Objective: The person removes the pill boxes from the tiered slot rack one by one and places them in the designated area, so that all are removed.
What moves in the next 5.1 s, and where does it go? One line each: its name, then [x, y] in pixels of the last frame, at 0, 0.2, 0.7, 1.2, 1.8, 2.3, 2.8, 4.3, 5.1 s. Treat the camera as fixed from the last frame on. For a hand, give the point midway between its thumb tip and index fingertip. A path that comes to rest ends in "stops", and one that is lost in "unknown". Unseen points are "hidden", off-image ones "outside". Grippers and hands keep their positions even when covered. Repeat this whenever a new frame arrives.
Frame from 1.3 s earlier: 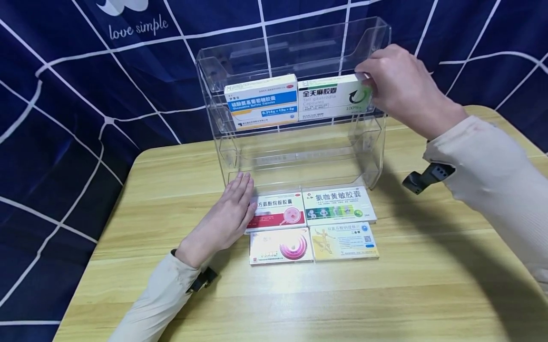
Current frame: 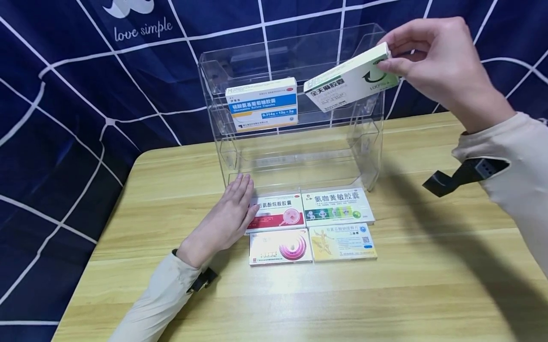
green and white pill box: [351, 79] [354, 81] [368, 86] [367, 113] [362, 153] [366, 177] [360, 192] [355, 244] [359, 283]
right hand: [389, 58] [394, 64] [416, 69] [417, 95] [410, 140] [411, 164] [404, 178] [397, 229] [397, 264]

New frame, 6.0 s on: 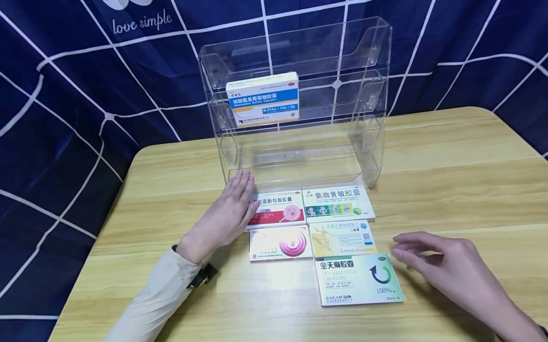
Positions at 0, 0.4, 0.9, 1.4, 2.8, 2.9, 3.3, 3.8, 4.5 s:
blue, white and orange pill box: [263, 100] [263, 100] [263, 100] [263, 100] [263, 100] [263, 99] [261, 101] [266, 95] [273, 83]
right hand: [404, 247] [394, 212] [385, 182] [372, 144] [306, 92] [304, 91] [299, 90] [306, 86] [313, 73]

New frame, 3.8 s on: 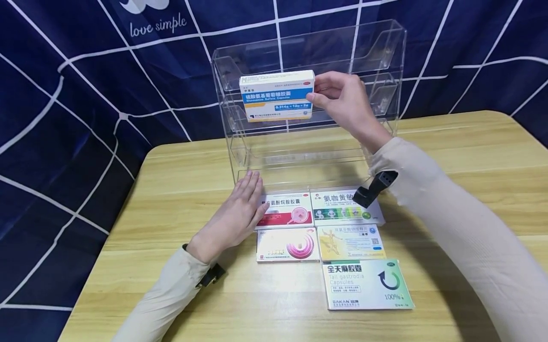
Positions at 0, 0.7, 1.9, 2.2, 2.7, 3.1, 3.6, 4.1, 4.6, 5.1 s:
blue, white and orange pill box: [277, 97] [284, 85] [302, 98] [305, 104] [307, 110] [305, 119] [304, 128] [305, 136] [311, 143] [312, 151]
right hand: [317, 88] [325, 76] [344, 90] [348, 96] [347, 106] [346, 113] [344, 121] [344, 129] [350, 137] [351, 146]

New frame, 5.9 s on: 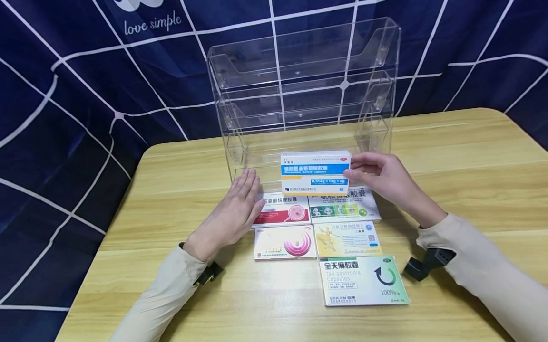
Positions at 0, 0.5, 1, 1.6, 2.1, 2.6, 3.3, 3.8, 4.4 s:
blue, white and orange pill box: [315, 174] [318, 195] [311, 221] [296, 256] [284, 282] stops
right hand: [355, 168] [358, 187] [351, 211] [335, 243] [317, 267] [321, 269] [297, 319] [302, 309] [300, 328]

